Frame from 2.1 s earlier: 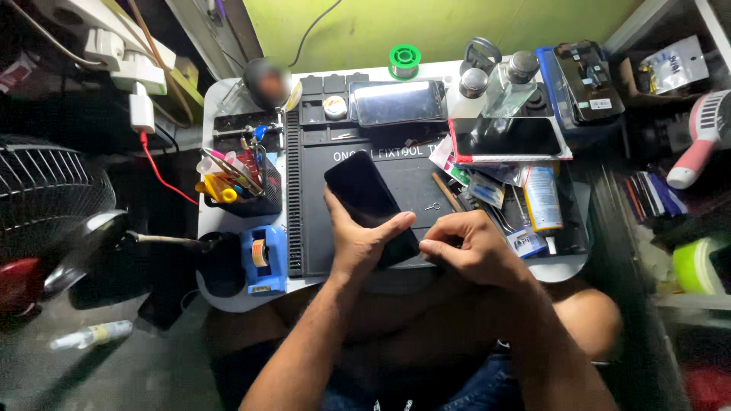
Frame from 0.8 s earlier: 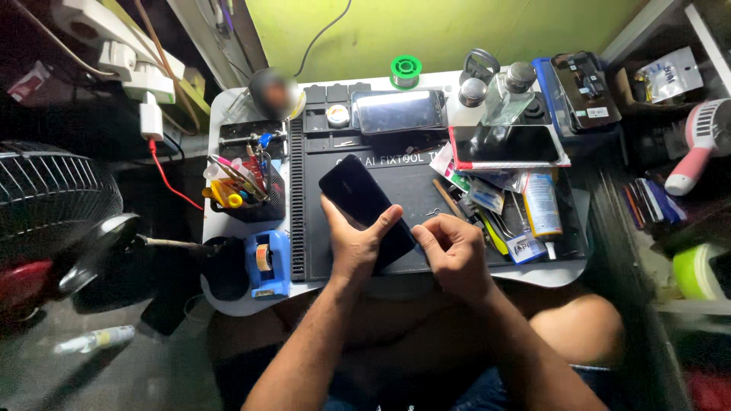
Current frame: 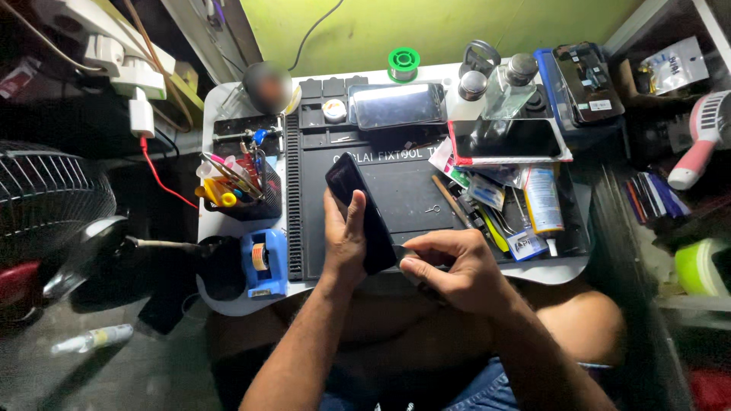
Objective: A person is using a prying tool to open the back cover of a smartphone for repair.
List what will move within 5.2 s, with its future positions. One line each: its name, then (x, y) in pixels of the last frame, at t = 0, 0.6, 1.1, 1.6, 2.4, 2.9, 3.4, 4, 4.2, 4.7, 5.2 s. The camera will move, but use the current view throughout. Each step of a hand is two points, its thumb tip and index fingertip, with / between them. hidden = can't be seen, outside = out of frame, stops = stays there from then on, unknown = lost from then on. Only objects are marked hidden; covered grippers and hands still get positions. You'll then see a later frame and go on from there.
dark blue Oppo smartphone with back cover: (363, 213) (367, 211) (370, 210) (380, 216) (374, 212) (366, 207) stops
thin metal prying tool with black label: (420, 277) (434, 274) hidden hidden hidden (461, 268) hidden hidden hidden hidden (462, 288)
left hand: (359, 189)/(347, 174) (378, 195)/(337, 177) (382, 196)/(331, 175) (402, 203)/(345, 168) (387, 194)/(345, 170) (367, 189)/(334, 186) (374, 197)/(345, 183) (378, 202)/(352, 181) (373, 200)/(349, 180) (385, 207)/(344, 177) (382, 206)/(336, 176)
right hand: (409, 262)/(402, 255) (420, 243)/(415, 245) (423, 241)/(417, 247) (423, 241)/(420, 252) (416, 238)/(414, 250) (436, 219)/(429, 225) (418, 231)/(419, 214) (464, 207)/(456, 189) (443, 229)/(437, 213) (452, 225)/(435, 211) (434, 232)/(427, 201)

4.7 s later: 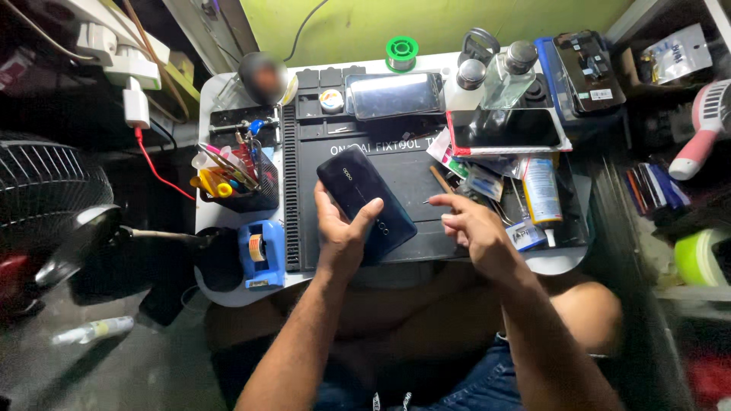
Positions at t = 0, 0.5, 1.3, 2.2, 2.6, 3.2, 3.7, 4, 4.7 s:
dark blue Oppo smartphone with back cover: (367, 203) (364, 202) (363, 200) (363, 200) (362, 199) (364, 199) (356, 195) (374, 198) (411, 195)
thin metal prying tool with black label: hidden (458, 279) (488, 211) (462, 213) (451, 219) (452, 214) (448, 213) (483, 204) (521, 151)
left hand: (380, 199)/(339, 168) (377, 197)/(331, 167) (381, 198)/(327, 170) (378, 201)/(328, 167) (377, 200)/(323, 171) (380, 199)/(329, 168) (372, 193)/(311, 176) (391, 198)/(355, 188) (328, 197)/(348, 178)
right hand: (448, 216)/(432, 203) (430, 224)/(423, 192) (453, 206)/(440, 195) (421, 218)/(422, 219) (411, 218)/(413, 223) (415, 216)/(411, 221) (405, 222)/(413, 214) (438, 199)/(448, 192) (468, 183)/(476, 179)

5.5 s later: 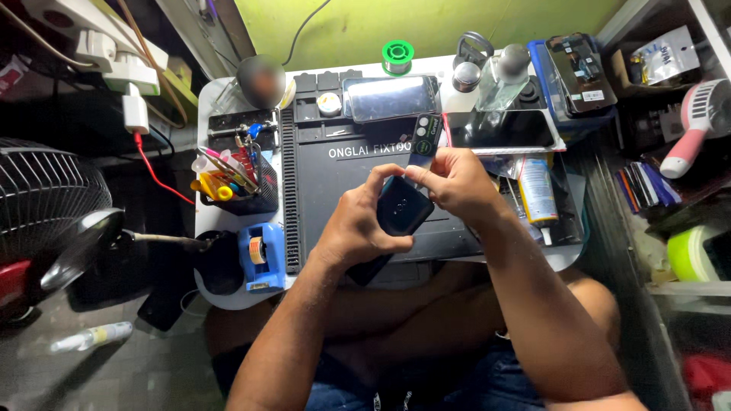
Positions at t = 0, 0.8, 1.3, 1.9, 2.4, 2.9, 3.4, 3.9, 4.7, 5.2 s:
dark blue Oppo smartphone with back cover: (391, 224) (379, 212) (388, 221) (386, 224) (383, 230) (384, 232) stops
thin metal prying tool with black label: (424, 145) (455, 143) (447, 157) (445, 158) (436, 161) (437, 164) (439, 168) stops
left hand: (410, 242)/(401, 175) (412, 211)/(387, 149) (407, 194)/(389, 158) (410, 206)/(385, 166) (388, 167)/(378, 179) (390, 170)/(382, 176) (392, 173)/(384, 180) stops
right hand: (403, 170)/(423, 188) (422, 164)/(423, 172) (408, 168)/(416, 179) (402, 173)/(406, 177) (398, 179)/(400, 181) (399, 181)/(399, 184) (398, 188)/(404, 194) (395, 190)/(403, 198) (394, 194)/(400, 198) (395, 192)/(404, 204)

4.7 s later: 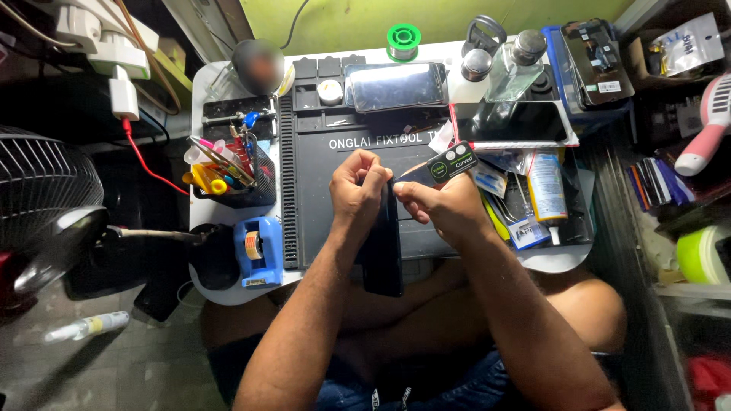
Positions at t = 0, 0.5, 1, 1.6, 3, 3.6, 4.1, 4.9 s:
dark blue Oppo smartphone with back cover: (383, 234) (384, 235) (381, 237) (383, 235) (390, 221) (386, 219) (390, 225) (387, 230)
left hand: (388, 171)/(382, 179) (393, 172)/(384, 176) (391, 172)/(381, 182) (390, 171)/(383, 180) (370, 188)/(392, 151) (365, 187)/(392, 149) (379, 191)/(405, 158) (379, 190)/(407, 166)
right hand: (397, 189)/(402, 194) (398, 188)/(407, 201) (407, 180)/(409, 186) (407, 189)/(413, 187) (405, 195)/(413, 153) (400, 200)/(420, 161) (413, 192)/(434, 194) (412, 191)/(418, 189)

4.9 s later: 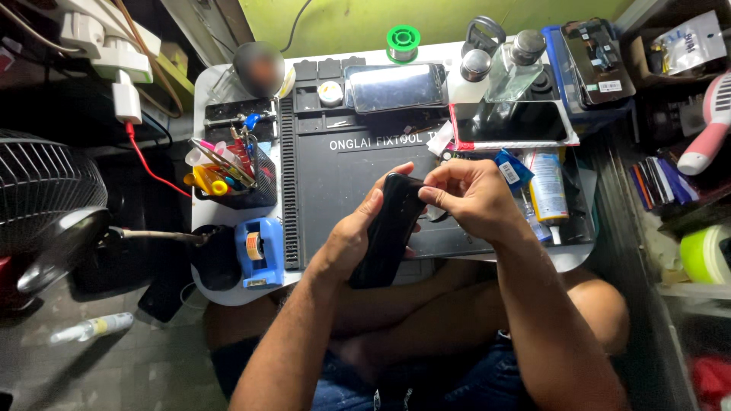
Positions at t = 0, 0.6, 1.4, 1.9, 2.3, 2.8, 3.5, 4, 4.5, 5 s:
dark blue Oppo smartphone with back cover: (388, 231) (386, 230) (383, 235) (382, 235) (376, 235) (375, 238) stops
left hand: (381, 191)/(408, 167) (382, 190)/(412, 170) (384, 195)/(412, 172) (384, 197)/(405, 172) (380, 195)/(396, 174) (384, 228)/(399, 171) (385, 230)/(398, 170) (385, 230)/(399, 173) (383, 231)/(397, 177) (383, 237)/(395, 180)
right hand: (414, 192)/(419, 190) (419, 193)/(424, 198) (418, 193)/(419, 191) (402, 200)/(409, 180) (393, 192)/(393, 189) (398, 193)/(400, 198) (396, 202)/(390, 199) (400, 217)/(394, 209) (407, 221)/(399, 215) (408, 223)/(404, 218)

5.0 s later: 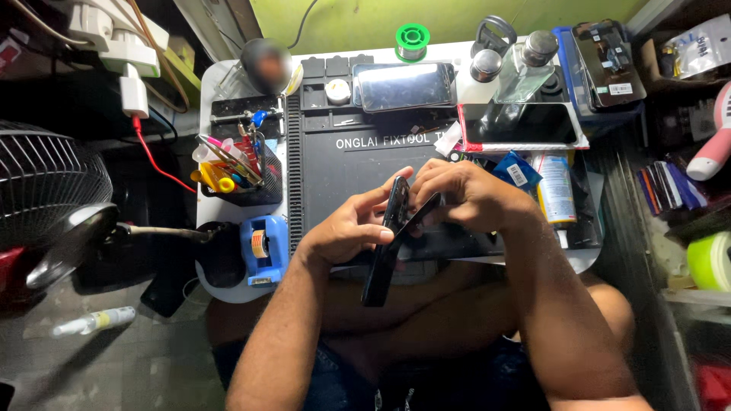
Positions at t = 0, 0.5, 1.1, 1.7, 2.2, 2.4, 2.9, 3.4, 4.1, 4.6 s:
dark blue Oppo smartphone with back cover: (386, 241) (385, 240) (389, 240) (392, 239) (387, 237) (386, 236) (398, 222) (377, 198) (383, 206) (388, 207)
left hand: (391, 236)/(403, 179) (399, 232)/(409, 178) (400, 230)/(410, 186) (404, 235)/(409, 181) (403, 230)/(414, 168) (400, 229)/(413, 170) (407, 208)/(399, 142) (385, 193)/(373, 168) (361, 183)/(378, 133) (369, 188)/(388, 137)
right hand: (417, 222)/(413, 218) (406, 231)/(403, 203) (408, 231)/(393, 229) (416, 246)/(411, 240) (413, 246)/(414, 241) (413, 252)/(420, 244) (407, 221)/(420, 135) (399, 209)/(397, 177) (402, 217)/(405, 214) (402, 214)/(403, 221)

